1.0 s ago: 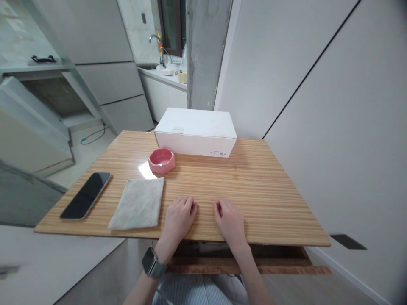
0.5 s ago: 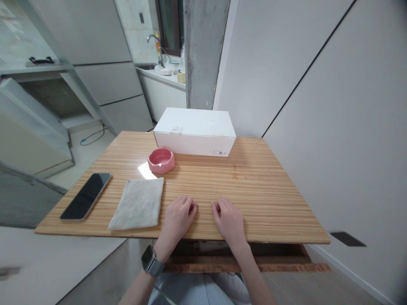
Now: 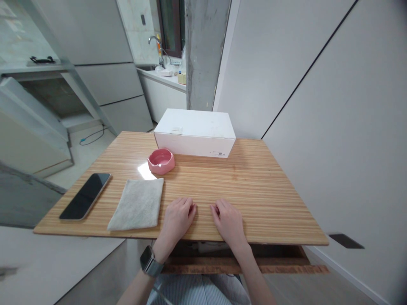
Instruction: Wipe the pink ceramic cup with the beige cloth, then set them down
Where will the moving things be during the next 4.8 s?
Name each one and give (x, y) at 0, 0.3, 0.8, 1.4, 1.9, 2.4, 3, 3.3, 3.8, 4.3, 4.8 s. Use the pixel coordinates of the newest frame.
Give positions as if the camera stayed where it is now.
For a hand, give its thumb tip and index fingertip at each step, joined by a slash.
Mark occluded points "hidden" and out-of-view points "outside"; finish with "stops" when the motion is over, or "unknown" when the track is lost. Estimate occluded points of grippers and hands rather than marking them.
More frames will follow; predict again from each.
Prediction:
pink ceramic cup: (161, 162) (161, 162) (161, 162) (161, 162) (161, 162) (161, 162) (168, 158) (199, 160) stops
beige cloth: (139, 204) (139, 204) (139, 204) (139, 204) (139, 204) (139, 204) (139, 204) (139, 204) (139, 204) (145, 199) (213, 201)
left hand: (194, 205)/(191, 211) (193, 205)/(191, 210) (193, 205)/(191, 211) (194, 205)/(192, 210) (194, 206)/(191, 211) (191, 193)/(189, 197) (176, 160)/(164, 149) (205, 166)/(199, 151) (198, 176)/(193, 159) (164, 205)/(162, 210) (231, 216)/(227, 222)
right hand: (213, 206)/(216, 213) (214, 206)/(216, 213) (214, 205)/(216, 213) (214, 206)/(216, 213) (214, 206)/(216, 214) (213, 207)/(215, 217) (213, 206)/(216, 216) (214, 207)/(215, 216) (214, 207)/(216, 216) (210, 206)/(210, 220) (224, 198)/(214, 201)

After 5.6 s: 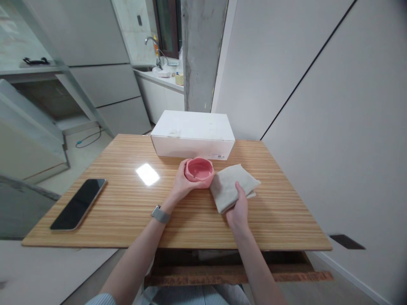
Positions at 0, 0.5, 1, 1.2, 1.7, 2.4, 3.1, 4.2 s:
pink ceramic cup: (200, 172) (199, 171) (199, 170) (192, 178) (206, 169) (208, 172) (206, 178) (200, 183)
beige cloth: (233, 186) (203, 182) (210, 179) (202, 188) (216, 181) (217, 185) (214, 191) (208, 196)
right hand: (235, 182)/(233, 177) (204, 195)/(197, 179) (204, 191)/(198, 174) (200, 199)/(193, 181) (209, 190)/(203, 174) (212, 191)/(206, 178) (210, 196)/(204, 187) (205, 203)/(198, 190)

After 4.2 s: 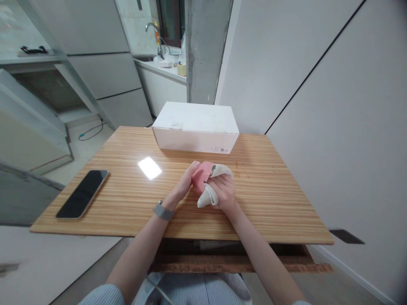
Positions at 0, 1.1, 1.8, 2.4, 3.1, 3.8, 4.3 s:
pink ceramic cup: (203, 176) (201, 181) (200, 178) (202, 175) (205, 161) (212, 170) (215, 174)
beige cloth: (212, 188) (211, 187) (210, 187) (209, 190) (224, 174) (235, 163) (234, 164)
left hand: (200, 163)/(205, 169) (204, 166)/(209, 170) (202, 164)/(204, 171) (198, 163)/(208, 169) (193, 159)/(199, 158) (197, 161)/(206, 161) (197, 162)/(207, 172)

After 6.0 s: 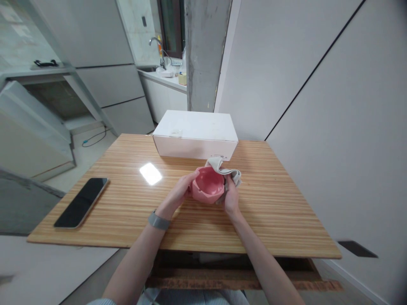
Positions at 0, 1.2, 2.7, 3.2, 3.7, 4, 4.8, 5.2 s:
pink ceramic cup: (207, 185) (215, 178) (214, 181) (204, 171) (227, 175) (256, 174) (269, 175) (266, 174)
beige cloth: (225, 172) (234, 170) (235, 175) (258, 199) (286, 220) stops
left hand: (196, 173)/(201, 176) (203, 176)/(208, 179) (219, 200)/(204, 164) (209, 183)/(198, 164) (234, 188)/(221, 165) (264, 191)/(245, 161) (270, 188)/(270, 164) (260, 191)/(247, 160)
right hand: (227, 173)/(221, 168) (235, 174)/(231, 167) (234, 171)/(221, 167) (275, 187)/(261, 186) (292, 202)/(295, 191) (292, 202)/(294, 197) (291, 201)/(288, 195) (288, 201)/(282, 194)

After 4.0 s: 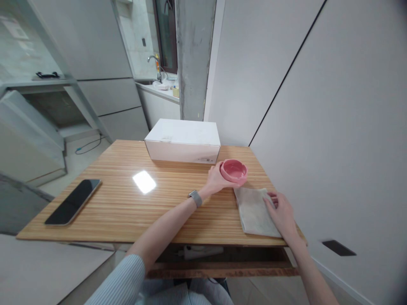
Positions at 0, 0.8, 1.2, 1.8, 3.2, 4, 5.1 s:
pink ceramic cup: (234, 173) (247, 174) stops
left hand: (239, 187)/(226, 162) (246, 185)/(247, 165) (237, 187)/(228, 162) (174, 203)/(172, 209) (176, 205)/(173, 214) (176, 205)/(173, 214) (193, 198)/(189, 205)
right hand: (265, 198)/(268, 194) (265, 196)/(264, 193) (258, 194)/(255, 189) (186, 205)/(186, 210) (192, 206)/(192, 214) (192, 206)/(192, 213) (200, 206)/(200, 213)

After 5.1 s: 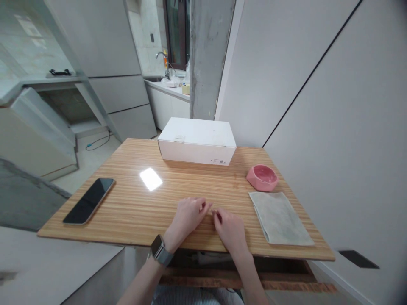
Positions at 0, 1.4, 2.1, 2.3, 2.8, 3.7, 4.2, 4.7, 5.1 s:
pink ceramic cup: (262, 178) (165, 170) (163, 166) stops
beige cloth: (279, 218) (279, 218) (280, 216) (274, 215) (182, 211) (143, 212) stops
left hand: (209, 203)/(205, 210) (175, 174)/(156, 163) (174, 172)/(154, 158) (193, 187)/(187, 177) (177, 208)/(180, 196) (194, 208)/(191, 214) (195, 211)/(191, 219) stops
right hand: (216, 211)/(216, 218) (224, 212)/(223, 221) (271, 235)/(269, 227) (263, 225)/(260, 216) (213, 229)/(210, 219) (212, 211)/(213, 220) stops

